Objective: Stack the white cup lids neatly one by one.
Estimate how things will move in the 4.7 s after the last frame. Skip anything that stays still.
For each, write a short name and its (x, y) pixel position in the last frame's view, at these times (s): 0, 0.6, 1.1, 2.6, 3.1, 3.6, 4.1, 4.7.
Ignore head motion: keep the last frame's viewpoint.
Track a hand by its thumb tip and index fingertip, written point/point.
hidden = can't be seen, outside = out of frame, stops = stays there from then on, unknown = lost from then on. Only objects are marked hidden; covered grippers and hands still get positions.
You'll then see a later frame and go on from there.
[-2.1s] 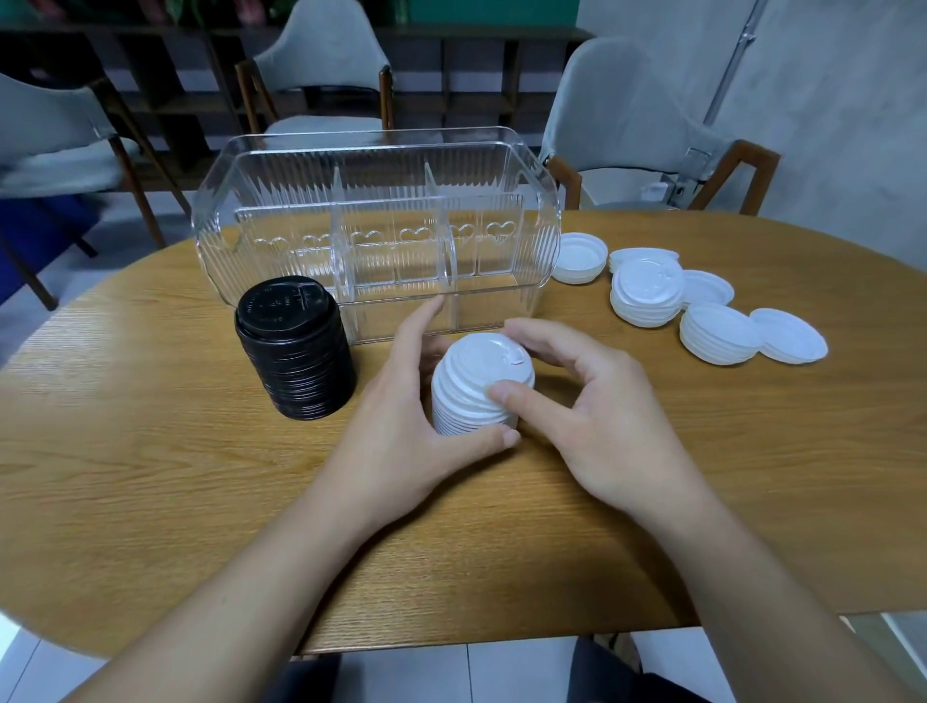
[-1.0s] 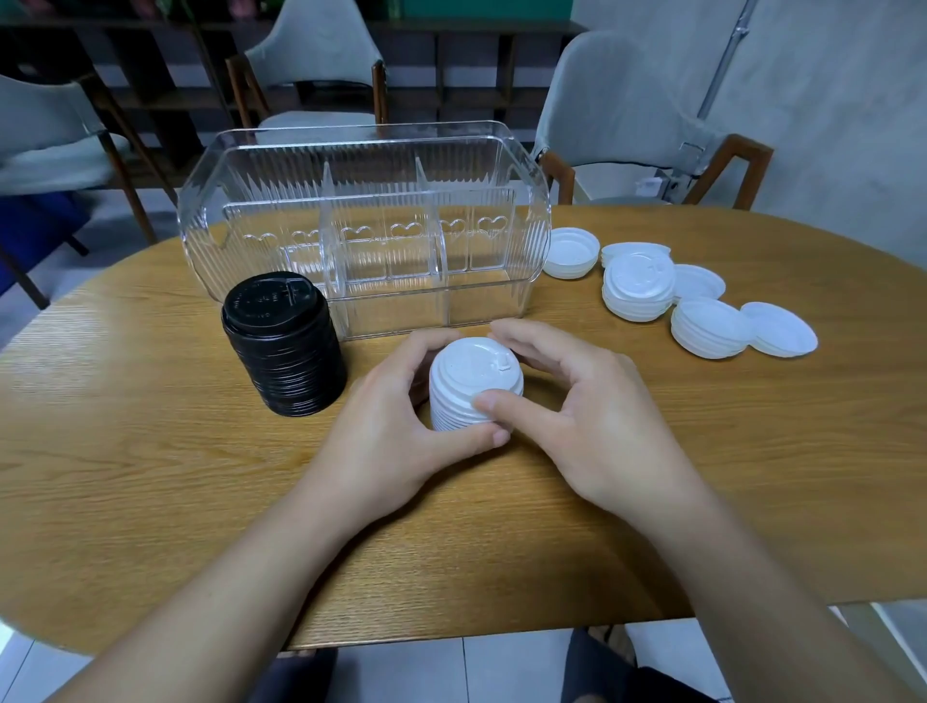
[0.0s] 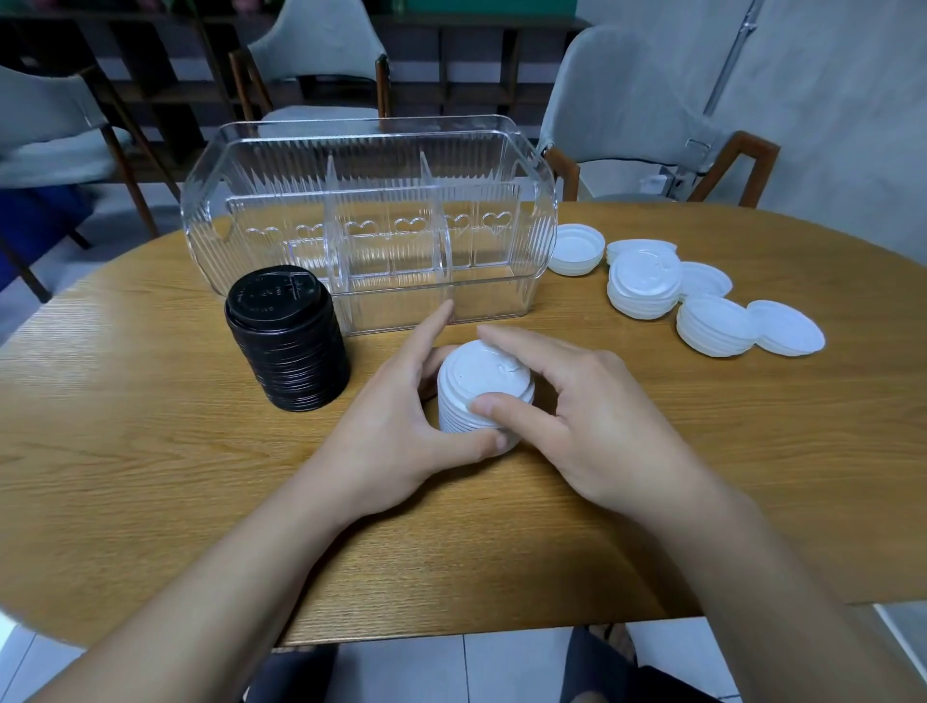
white cup lid: (487, 374) (486, 370) (503, 364) hidden (494, 370) stops
white cup lid: (645, 271) (645, 271) (645, 271) (660, 304) (636, 330) (607, 361) (605, 355) (502, 302)
white cup lid: (640, 248) (640, 248) (640, 248) (659, 270) (657, 339) (628, 345) stops
short stack of white lids: (643, 294) (643, 294) (643, 294) (626, 339) (599, 368) (573, 397) stops
short stack of white lids: (575, 249) (575, 249) (575, 249) (570, 263) (569, 306) (566, 316) stops
short stack of white lids: (716, 326) (716, 326) (716, 326) (717, 359) (714, 434) (708, 429) stops
white cup lid: (702, 281) (702, 281) (702, 281) (705, 301) (695, 353) (678, 357) stops
white cup lid: (785, 328) (785, 328) (785, 328) (810, 326) (792, 351) (773, 376) (754, 401) (754, 401)
left hand: (504, 446)/(451, 302) (505, 438)/(483, 335) (505, 433)/(497, 323) (700, 267)/(632, 297) (682, 349)/(626, 357) (603, 272)/(587, 254) (533, 337)/(527, 319) (466, 278)/(484, 264)
right hand: (480, 403)/(481, 327) (473, 397)/(492, 333) (491, 409)/(517, 330) (705, 313)/(698, 311) (675, 373)/(665, 358) (684, 338)/(672, 313) (599, 333)/(605, 315) (510, 297)/(515, 249)

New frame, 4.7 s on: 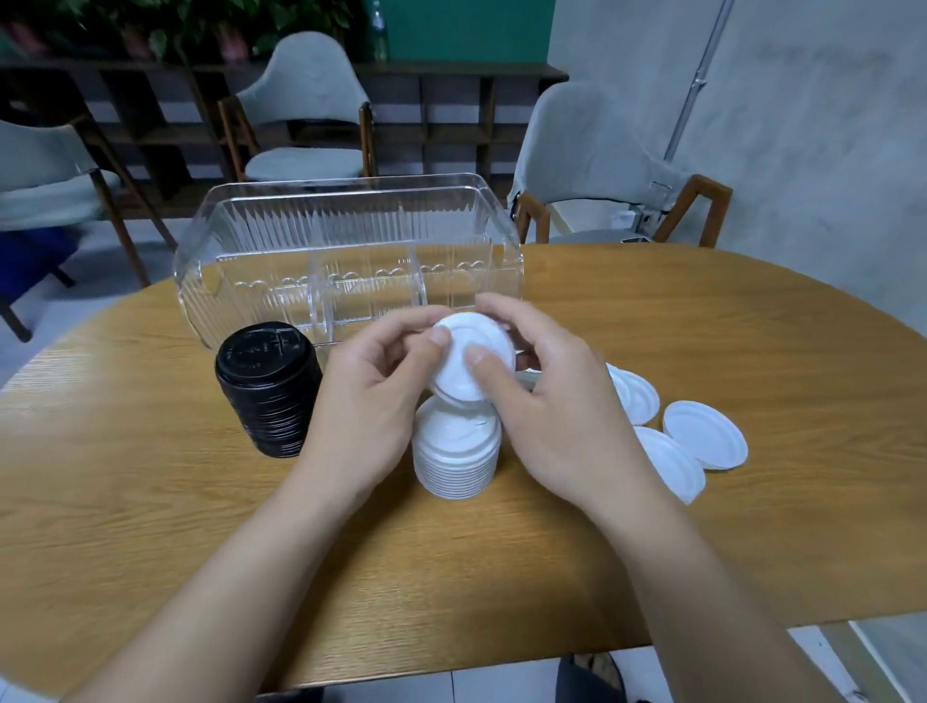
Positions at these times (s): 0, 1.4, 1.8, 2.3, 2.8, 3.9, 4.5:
white cup lid: (471, 355) (458, 417) stops
white cup lid: (593, 385) (593, 385) (593, 385) (593, 385) (593, 385) (582, 385) (563, 390)
left hand: (438, 335)/(454, 321) (480, 482)/(432, 349) (479, 484)/(425, 351) (478, 486)/(428, 355) (478, 484)/(432, 357) (488, 441)/(465, 373) (486, 443)/(465, 379)
right hand: (477, 351)/(481, 307) (465, 459)/(468, 373) (445, 449)/(476, 382) (443, 446)/(458, 375) (431, 448)/(464, 376) (574, 413)/(582, 426) (536, 418)/(575, 424)

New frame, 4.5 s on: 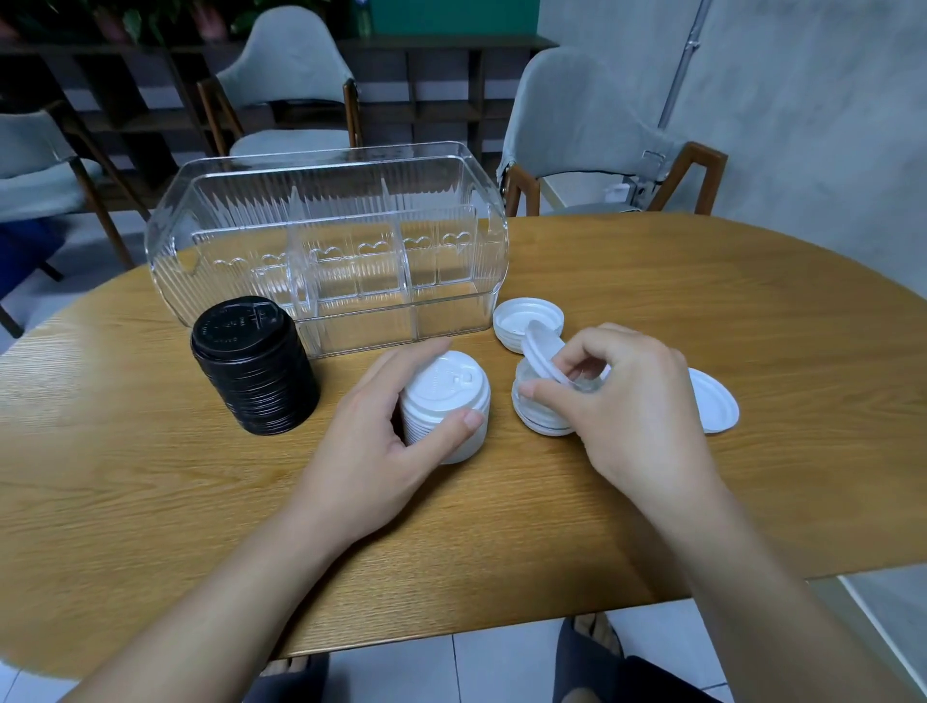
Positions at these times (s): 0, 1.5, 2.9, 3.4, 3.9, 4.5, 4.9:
white cup lid: (550, 357) (430, 366) (424, 387) (411, 382) stops
white cup lid: (540, 394) (540, 394) (540, 394) (540, 394) (534, 373) (532, 354) (488, 324)
left hand: (471, 412)/(449, 348) (471, 442)/(408, 313) (469, 449)/(412, 318) (471, 446)/(430, 337) (466, 416)/(429, 345) (469, 427)/(423, 335) (481, 407)/(429, 303)
right hand: (522, 385)/(561, 390) (428, 404)/(454, 331) (424, 428)/(441, 369) (477, 395)/(496, 338) (533, 399)/(541, 419) (518, 382)/(545, 389) (528, 326)/(534, 305)

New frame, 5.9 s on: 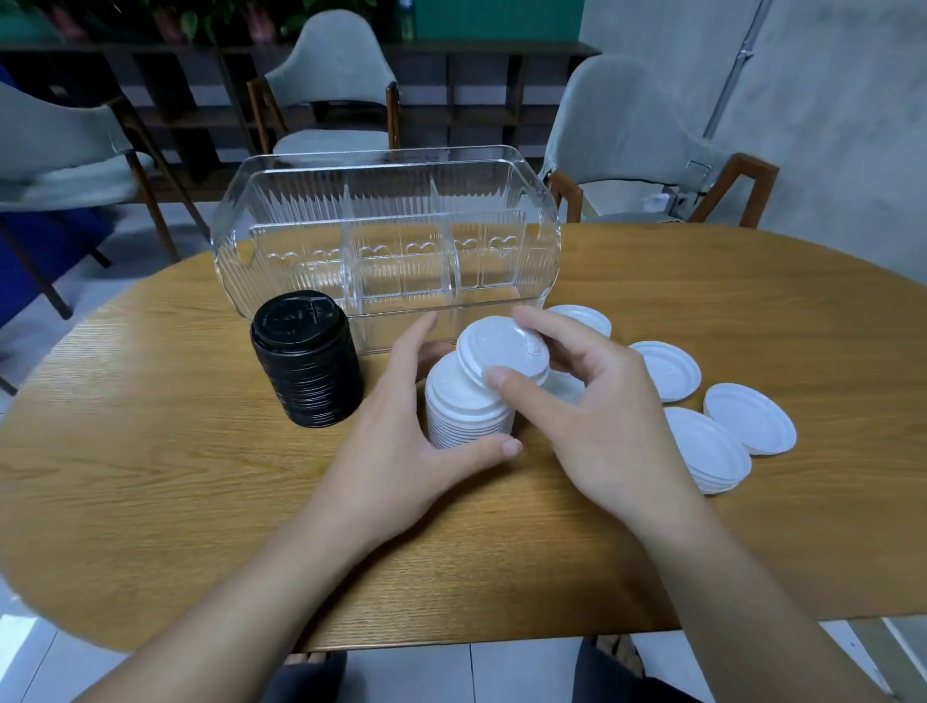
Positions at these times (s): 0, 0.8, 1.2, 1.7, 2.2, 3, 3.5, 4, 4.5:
white cup lid: (503, 354) (475, 382) (481, 381) (481, 381) (481, 381) (481, 381) (481, 381) hidden hidden
white cup lid: (562, 387) (562, 387) (562, 387) (575, 390) (570, 388) (574, 346) (519, 328) (494, 357) (471, 376)
left hand: (519, 457)/(439, 310) (504, 444)/(438, 317) (509, 443)/(466, 340) (517, 413)/(489, 344) (512, 415)/(486, 347) (514, 412)/(481, 342) (526, 386)/(471, 292) (492, 403)/(458, 319) (504, 442)/(437, 315)
right hand: (498, 374)/(516, 317) (467, 415)/(480, 349) (480, 410)/(499, 332) (542, 416)/(562, 410) (554, 412)/(570, 420) (587, 344)/(584, 351) (571, 339)/(545, 331) (483, 402)/(504, 317) (471, 416)/(476, 346)

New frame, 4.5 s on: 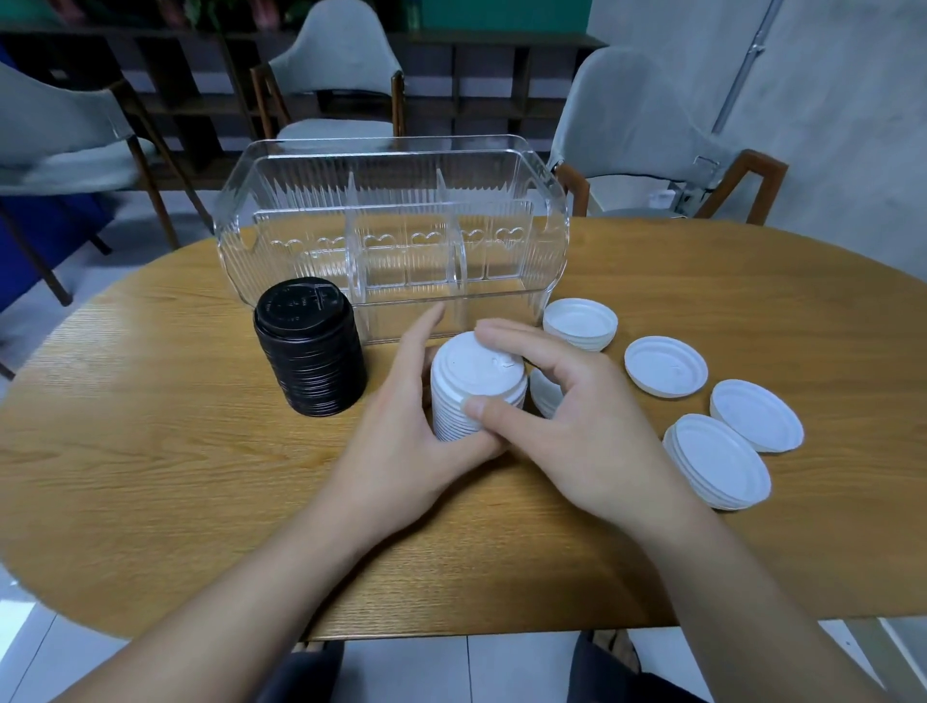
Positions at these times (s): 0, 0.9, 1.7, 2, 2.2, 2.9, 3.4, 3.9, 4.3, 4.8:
white cup lid: (545, 390) (545, 390) (545, 390) (545, 390) (545, 390) (565, 381) (580, 330) (516, 324) (503, 335) (501, 337)
left hand: (509, 434)/(444, 304) (506, 433)/(448, 311) (510, 436)/(449, 309) (510, 431)/(459, 318) (515, 431)/(459, 322) (490, 390)/(456, 328) (496, 398)/(463, 327) (522, 387)/(469, 278) (505, 381)/(466, 304) (513, 433)/(447, 310)
right hand: (476, 407)/(483, 336) (465, 405)/(484, 338) (462, 402)/(494, 324) (462, 405)/(498, 316) (487, 391)/(519, 311) (562, 406)/(558, 413) (579, 343)/(581, 344) (562, 332)/(552, 297) (485, 384)/(522, 292) (497, 366)/(517, 306)

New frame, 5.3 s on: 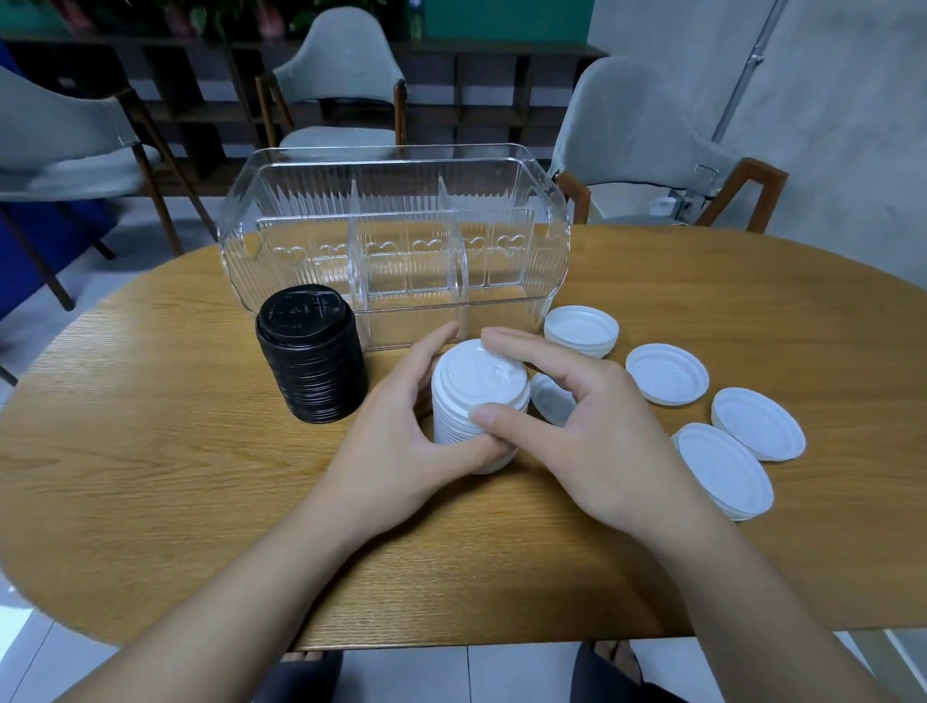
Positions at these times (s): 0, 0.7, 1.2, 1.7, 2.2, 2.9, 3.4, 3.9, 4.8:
white cup lid: (553, 399) (553, 399) (571, 387) (594, 317) (540, 347) (506, 348) (495, 363) (496, 376) (496, 377)
left hand: (509, 446)/(459, 324) (519, 446)/(457, 319) (513, 425)/(477, 335) (517, 422)/(478, 330) (533, 420)/(496, 297) (505, 384)/(462, 318) (532, 448)/(461, 317) (516, 449)/(493, 349) (515, 450)/(490, 348)
right hand: (483, 417)/(490, 339) (544, 367)/(546, 321) (553, 407)/(555, 418) (593, 334)/(600, 354) (580, 329)/(545, 339) (484, 415)/(518, 303) (486, 394)/(494, 341) (500, 423)/(489, 359) (489, 428)/(492, 356)

